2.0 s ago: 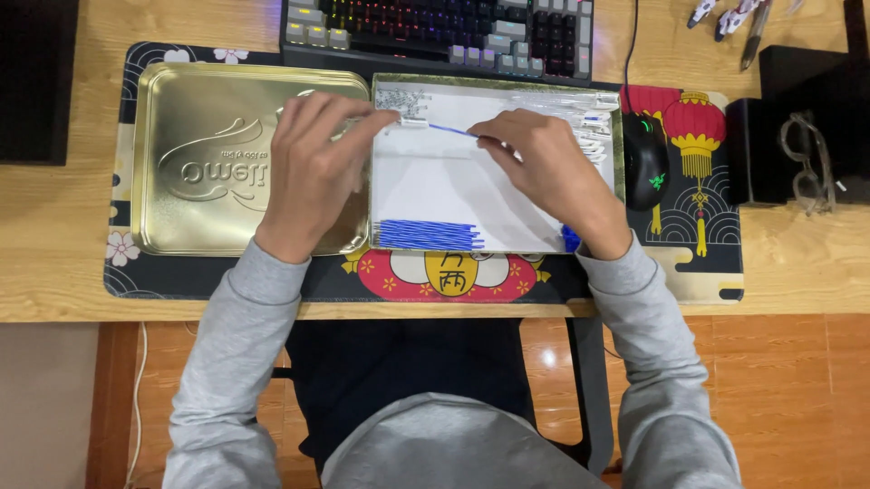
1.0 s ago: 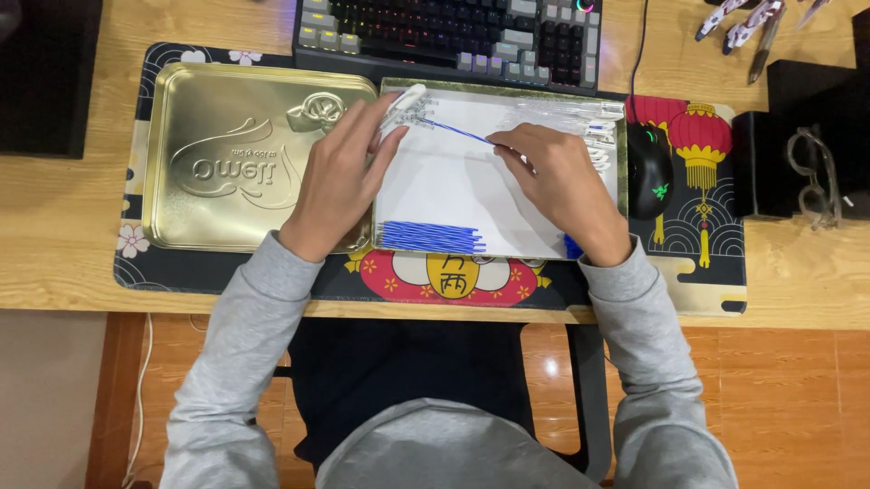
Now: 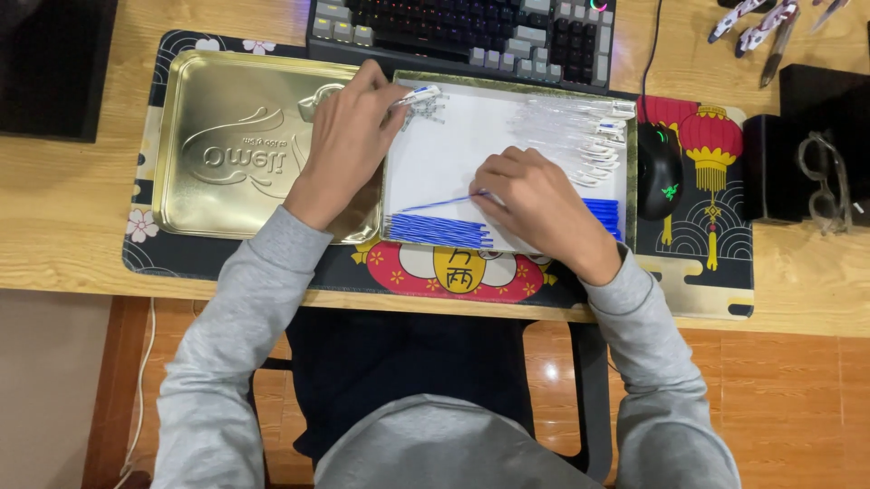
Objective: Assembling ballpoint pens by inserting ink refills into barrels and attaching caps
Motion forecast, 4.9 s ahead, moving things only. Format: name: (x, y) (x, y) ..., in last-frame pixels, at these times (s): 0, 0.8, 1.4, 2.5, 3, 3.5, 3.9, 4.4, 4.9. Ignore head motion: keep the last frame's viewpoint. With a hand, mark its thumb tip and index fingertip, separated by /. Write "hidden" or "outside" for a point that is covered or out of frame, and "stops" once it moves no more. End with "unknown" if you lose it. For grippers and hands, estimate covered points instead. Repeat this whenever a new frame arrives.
clear pen barrel with white clip: (394, 103) (398, 81) (483, 150) (604, 99) stops
left hand: (403, 108)/(406, 92) (417, 86)/(411, 75) (477, 153)/(489, 146) (353, 43)/(383, 21) (359, 45)/(389, 27) (361, 52)/(370, 107) (361, 96)/(368, 137) (368, 116)/(362, 161) (421, 116)/(448, 85)
right hand: (473, 199)/(480, 194) (464, 200)/(454, 179) (493, 157)/(492, 144) (632, 100)/(633, 93) (624, 104)/(626, 93) (710, 71)/(651, 91) (698, 106)/(658, 108) (681, 104)/(636, 141) (575, 155)/(545, 179)

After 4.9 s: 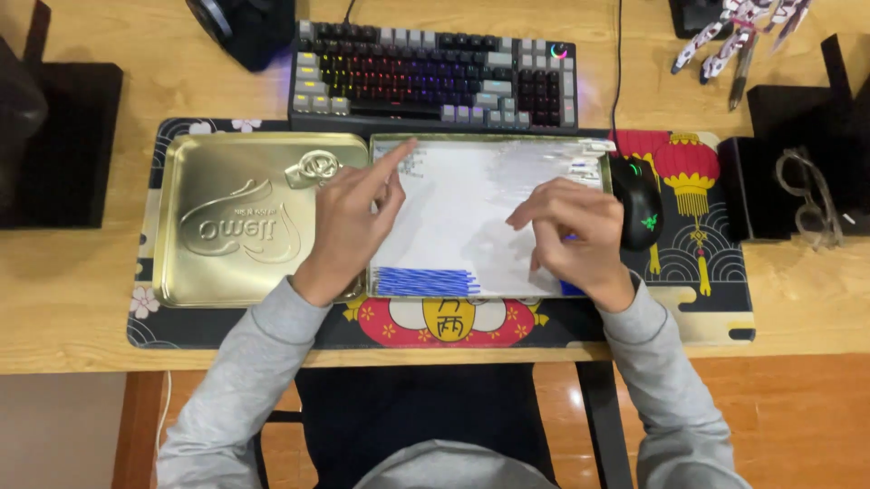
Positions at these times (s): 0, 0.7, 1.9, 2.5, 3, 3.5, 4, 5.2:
left hand: (391, 177)/(411, 148) (404, 189)/(414, 156) (417, 216)/(453, 181) (410, 223)/(430, 206) (420, 242)/(434, 247) (416, 270)/(412, 277) (421, 266)/(419, 276) (415, 270)/(405, 278)
right hand: (538, 202)/(510, 229) (526, 189)/(553, 130) (488, 206)/(485, 174) (517, 240)/(509, 263) (500, 219)/(512, 256) (503, 205)/(508, 245) (509, 198)/(528, 243) (516, 204)/(522, 249)

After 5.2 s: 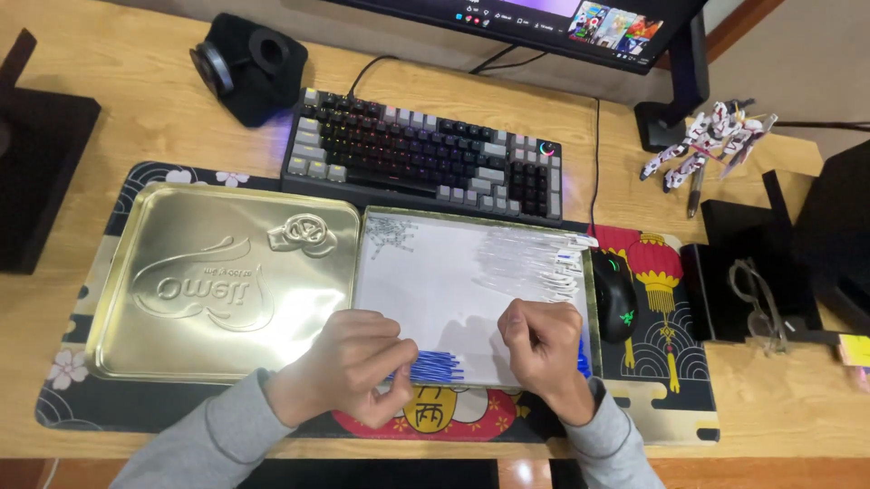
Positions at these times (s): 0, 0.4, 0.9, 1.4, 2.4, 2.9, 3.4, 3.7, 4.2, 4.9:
clear pen barrel with white clip: hidden hidden (525, 286) (519, 287) (421, 279) (393, 261) (377, 241) (379, 241) (386, 237) (399, 250)
left hand: (402, 366)/(391, 374) (402, 369)/(428, 353) (404, 345)/(403, 352) (404, 342)/(399, 353) (405, 287)/(421, 273) (376, 272)/(380, 262) (360, 256)/(365, 247) (359, 254)/(364, 246) (356, 257)/(363, 246) (369, 268)/(378, 258)
right hand: (514, 307)/(513, 350) (517, 301)/(517, 344) (541, 290)/(534, 275) (522, 293)/(526, 292) (427, 288)/(435, 286) (401, 261)/(399, 245) (416, 250)/(418, 245) (408, 237)/(417, 241) (446, 232)/(438, 224) (463, 251)/(451, 239)

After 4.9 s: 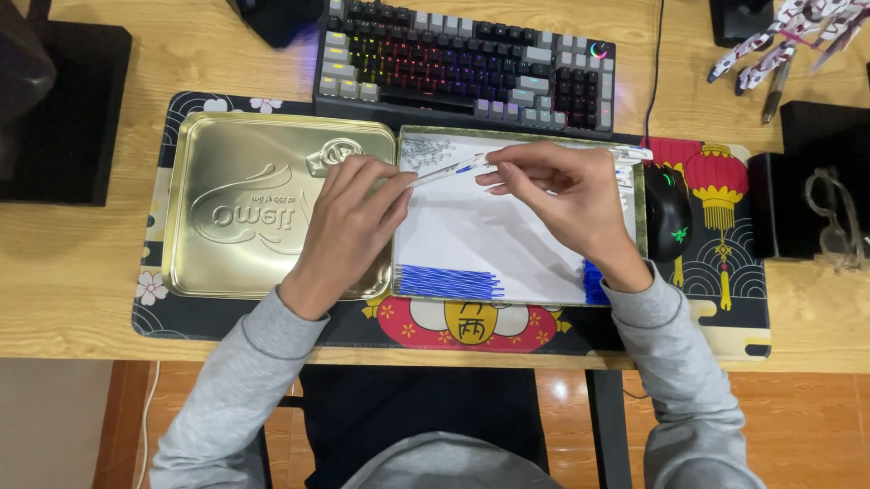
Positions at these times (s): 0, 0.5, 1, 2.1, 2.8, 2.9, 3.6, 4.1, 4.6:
blue ink refill: hidden hidden hidden hidden hidden hidden (451, 272) (517, 207) (574, 138)
right hand: (502, 171)/(489, 158) (505, 161)/(494, 150) (507, 175)/(489, 160) (504, 171)/(490, 161) (495, 181)/(484, 172) (488, 188)/(477, 161) (451, 275)/(449, 270) (513, 208)/(510, 205) (584, 137)/(563, 139)

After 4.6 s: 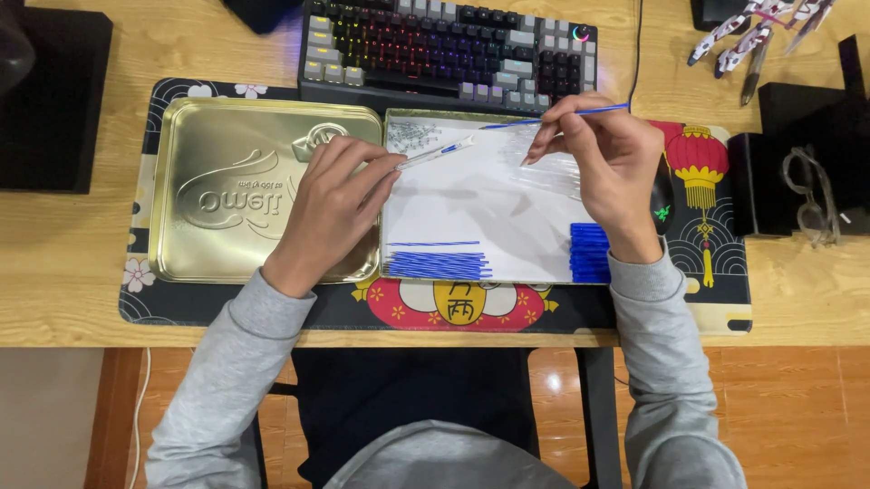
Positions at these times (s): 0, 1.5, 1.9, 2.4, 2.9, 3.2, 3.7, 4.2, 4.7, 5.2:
clear pen barrel with white clip: (423, 156) (424, 168) (426, 169) (423, 169) (423, 170) (422, 169) (420, 170) (432, 173) stops
blue ink refill: (555, 117) (421, 168) (423, 169) (420, 170) (420, 170) (419, 170) (417, 172) (429, 174) stops
blue pen cap: hidden hidden hidden (592, 234) (592, 234) (594, 232) (548, 186) (519, 163) stops
left hand: (396, 176)/(401, 159) (397, 181)/(404, 174) (401, 183)/(406, 167) (400, 183)/(402, 165) (398, 183)/(402, 166) (395, 180)/(401, 175) (394, 182)/(401, 178) (400, 185)/(407, 178) stops
right hand: (563, 115)/(544, 119) (527, 200)/(516, 180) (583, 238)/(579, 222) (582, 240)/(580, 230) (589, 234)/(584, 234) (588, 236)/(590, 235) (549, 204)/(547, 188) (521, 165)/(521, 157) stops

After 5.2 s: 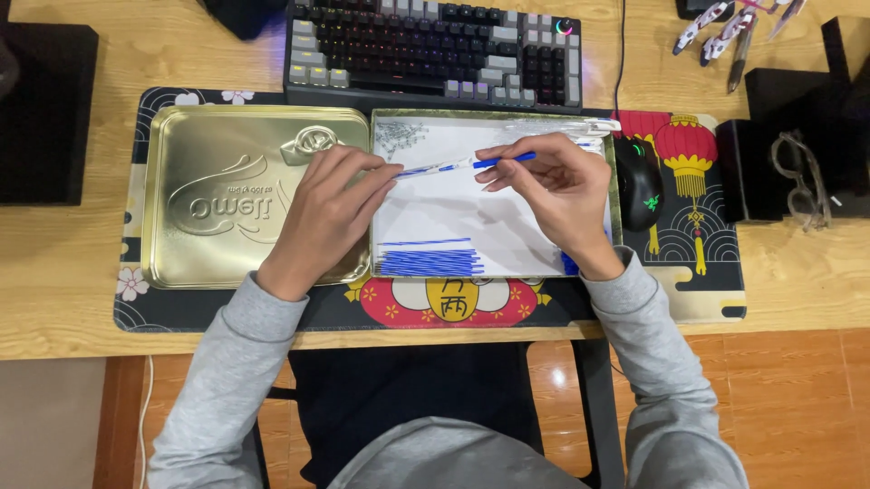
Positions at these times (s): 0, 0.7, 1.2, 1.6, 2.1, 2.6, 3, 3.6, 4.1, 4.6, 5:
clear pen barrel with white clip: (421, 170) (420, 174) (427, 178) (431, 194) (450, 193) (455, 198) (416, 167) (310, 141) (341, 153) (356, 155) (357, 156)
blue ink refill: (419, 171) (417, 174) (424, 178) (428, 194) (445, 193) (449, 198) (412, 168) (309, 146) (340, 158) (355, 160) (357, 160)
blue pen cap: (503, 160) (497, 163) (499, 172) (483, 204) (494, 190) (499, 200) (454, 157) (314, 108) (347, 120) (357, 127) (358, 126)
left hand: (390, 183)/(397, 175) (387, 183)/(395, 178) (389, 187)/(401, 179) (393, 191)/(404, 185) (410, 197)/(414, 190) (416, 200)/(420, 192) (390, 181)/(394, 171) (311, 175)/(309, 155) (342, 191)/(338, 163) (359, 185)/(359, 159) (353, 183)/(357, 154)
right hand: (501, 160)/(503, 154) (488, 167)/(487, 160) (481, 183)/(475, 165) (483, 211)/(466, 198) (460, 202)/(457, 179) (453, 209)/(432, 192) (460, 194)/(446, 149) (472, 177)/(454, 171) (463, 190)/(446, 185) (460, 197)/(442, 184) (504, 175)/(493, 163)

